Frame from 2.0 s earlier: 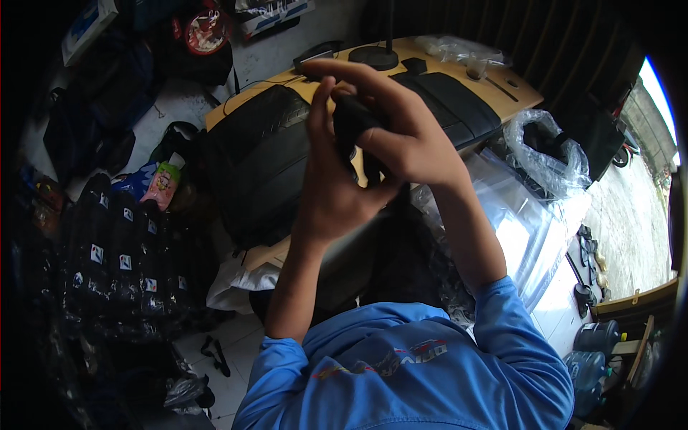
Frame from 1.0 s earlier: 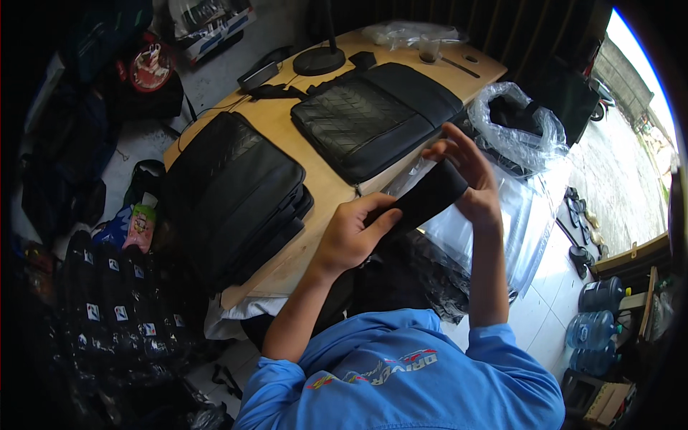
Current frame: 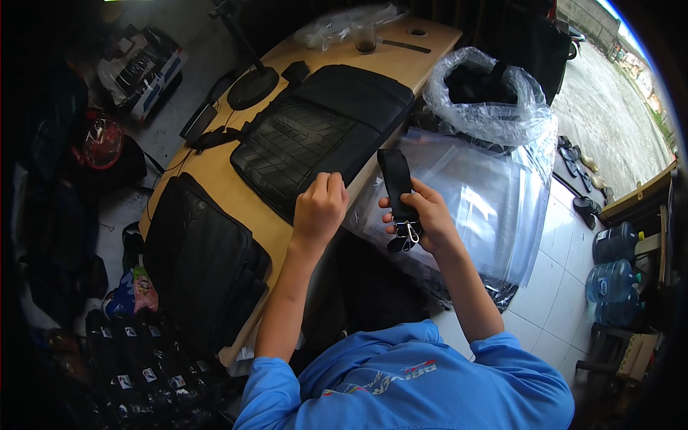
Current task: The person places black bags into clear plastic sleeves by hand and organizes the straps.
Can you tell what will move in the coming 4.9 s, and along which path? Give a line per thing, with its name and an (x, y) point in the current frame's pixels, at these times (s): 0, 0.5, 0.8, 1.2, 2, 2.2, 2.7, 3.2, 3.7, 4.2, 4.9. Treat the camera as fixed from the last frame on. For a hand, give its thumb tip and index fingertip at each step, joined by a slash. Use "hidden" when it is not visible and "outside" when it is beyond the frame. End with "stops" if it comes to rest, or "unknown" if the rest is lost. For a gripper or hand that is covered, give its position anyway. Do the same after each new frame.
black quilted bag: (320, 138) (321, 126) (320, 137) (316, 136) (347, 149) (332, 153) (322, 142) stops
clear plastic sleeve: (468, 204) (468, 204) (468, 204) (468, 204) (468, 204) (468, 204) (448, 207) (403, 241) (152, 321) (143, 256) (197, 268)
left hand: (340, 182)/(337, 183) (318, 152)/(316, 149) (338, 180)/(332, 177) (400, 85)/(401, 82) (401, 82)/(403, 78) (385, 74)/(387, 67) (376, 213)/(367, 200) (368, 233)/(395, 242) (33, 226)/(41, 197) (180, 149)/(187, 158) (236, 174)/(226, 198)
right hand: (405, 191)/(391, 177) (323, 121)/(319, 123) (412, 120)/(404, 119) (415, 101)/(408, 96) (335, 249)/(346, 244) (382, 239)/(392, 230) (435, 209)/(435, 201) (430, 264)/(429, 247) (282, 336)/(257, 292) (216, 141)/(209, 146) (246, 187)/(252, 169)

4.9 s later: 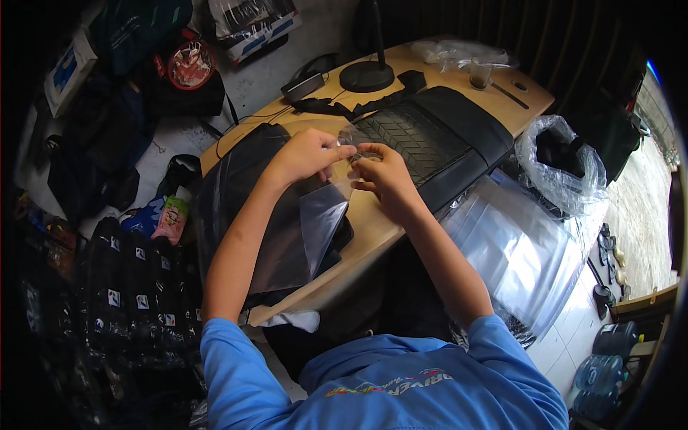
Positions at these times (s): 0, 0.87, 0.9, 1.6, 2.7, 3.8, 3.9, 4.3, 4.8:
black quilted bag: (432, 145) (428, 155) (429, 156) (440, 169) (482, 259) (405, 260) (410, 259) (406, 245) (408, 246)
clear plastic sleeve: (279, 215) (304, 217) (303, 218) (227, 196) (278, 171) (279, 165) (282, 165) (277, 176) (269, 177)
left hand: (355, 144)/(332, 162) (370, 180)/(373, 168) (367, 179)/(370, 167) (244, 94)/(252, 86) (359, 146)/(363, 140) (343, 182)/(352, 172) (335, 183)/(347, 171) (303, 197)/(311, 186) (321, 192)/(326, 183)
right hand: (355, 161)/(360, 147) (480, 111)/(497, 103) (481, 114)/(498, 105) (519, 173)/(510, 161) (591, 263)/(580, 251) (501, 267)/(488, 255) (501, 270)/(487, 256) (499, 269)/(482, 257) (509, 259)/(491, 250)

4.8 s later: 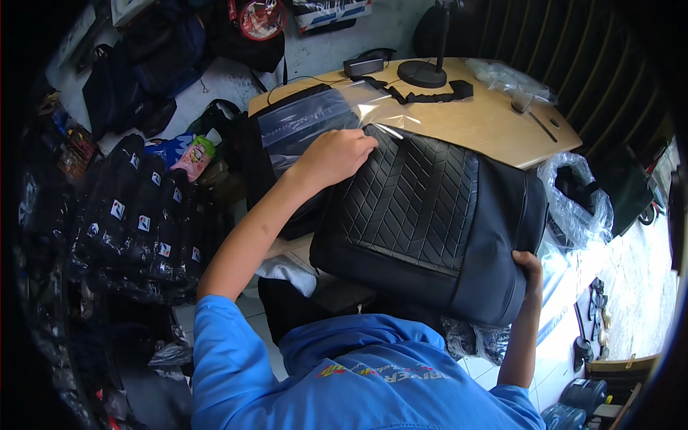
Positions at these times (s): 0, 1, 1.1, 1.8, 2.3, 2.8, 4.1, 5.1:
black quilted bag: (430, 220) (429, 212) (428, 212) (427, 204) (424, 208) (421, 208) (417, 197) (424, 188)
clear plastic sleeve: (328, 120) (324, 124) (321, 124) (325, 127) (326, 136) (326, 134) (304, 124) (343, 135)
left hand: (369, 147)/(375, 141) (335, 161)/(339, 152) (333, 157)/(337, 146) (344, 174)/(350, 153) (323, 182)/(316, 182) (325, 195)/(329, 183) (313, 182)/(312, 173) (430, 94)/(414, 95)
right hand: (518, 253)/(502, 244) (517, 237)/(502, 237) (520, 233)/(503, 234) (509, 234)/(497, 228) (501, 245)/(487, 239) (495, 250)/(486, 242) (479, 246)/(473, 238) (493, 238)/(494, 221)

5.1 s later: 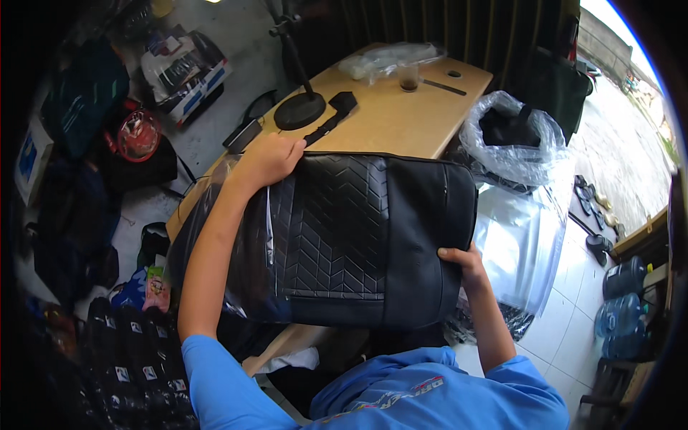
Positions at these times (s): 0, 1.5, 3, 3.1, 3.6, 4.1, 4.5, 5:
black quilted bag: (349, 239) (315, 265) (264, 245) (262, 245) (258, 233) (264, 257) (258, 255) (264, 240)
clear plastic sleeve: (247, 236) (242, 227) (260, 214) (261, 206) (276, 196) (284, 227) (282, 234) (290, 242)
left hand: (303, 144)/(291, 151) (249, 253)/(243, 248) (328, 89)/(327, 100) (336, 84)/(335, 97) (388, 87)/(381, 98) (343, 244)/(340, 238) (373, 263)/(363, 255) (381, 297)/(374, 281)
right hand: (443, 249)/(438, 227) (399, 262)/(388, 253) (358, 214)/(350, 205) (353, 215)/(346, 207) (334, 217)/(324, 215) (331, 253)/(317, 240) (315, 254)/(303, 243) (308, 264)/(294, 244)

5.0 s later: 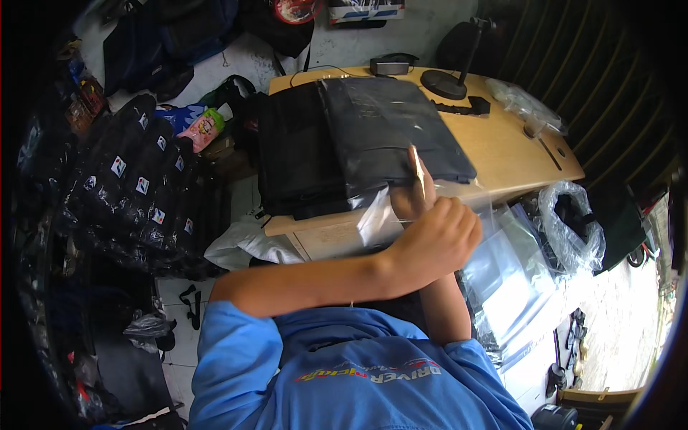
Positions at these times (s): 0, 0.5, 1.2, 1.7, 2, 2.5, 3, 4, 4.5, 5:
black quilted bag: (392, 134) (393, 138) (396, 143) (401, 139) (401, 139) (400, 142) (402, 155) (339, 163) (158, 323) (231, 409)
clear plastic sleeve: (398, 156) (395, 156) (398, 164) (406, 163) (406, 163) (400, 166) (401, 179) (346, 180) (166, 320) (231, 406)
left hand: (451, 237)/(457, 220) (361, 234)/(370, 192) (382, 249)/(399, 219) (358, 265)/(365, 240) (356, 214)/(362, 221) (350, 179)/(366, 208) (349, 201)/(353, 207) (298, 245)/(296, 227) (144, 374)/(144, 370) outside
right hand: (401, 180)/(404, 158) (404, 161)/(396, 157) (446, 193)/(437, 191) (443, 272)/(431, 262) (503, 197)/(499, 195) (457, 177)/(464, 191) (459, 205)/(447, 217) (460, 184)/(446, 176) (311, 174)/(300, 167) (359, 145)/(351, 142)

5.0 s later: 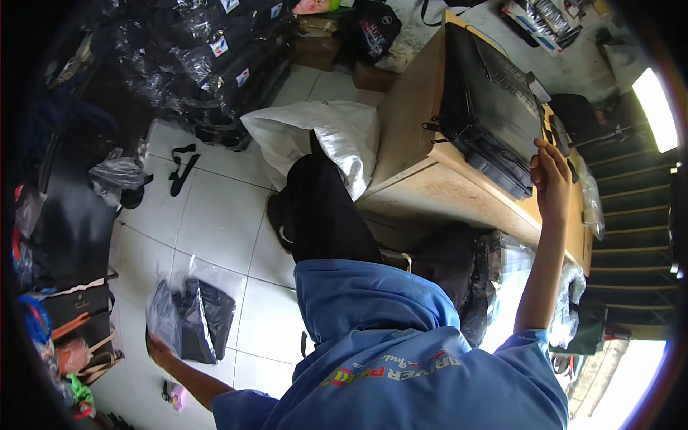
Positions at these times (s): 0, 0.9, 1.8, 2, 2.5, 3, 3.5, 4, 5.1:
black quilted bag: (489, 97) (498, 103) (534, 155) (540, 190) (548, 205) stops
black shoulder strap with metal clips: (552, 150) (552, 150) (552, 150) (552, 150) (552, 150) (549, 148) (642, 162) hidden hidden
left hand: (137, 346)/(131, 342) (388, 132)/(383, 110) (506, 95)/(507, 91) (520, 154)/(524, 153) (506, 227)/(512, 224) (508, 228)/(519, 213) (556, 183)/(563, 176) (650, 210)/(652, 194) (630, 221)/(633, 219)
right hand: (537, 144)/(527, 135) (503, 157)/(511, 153) (565, 229)/(573, 219) (568, 255)/(571, 248) (567, 223)/(567, 214) (542, 162)/(542, 154) (655, 146)/(650, 136) (657, 199)/(658, 183) (646, 231)/(656, 210)

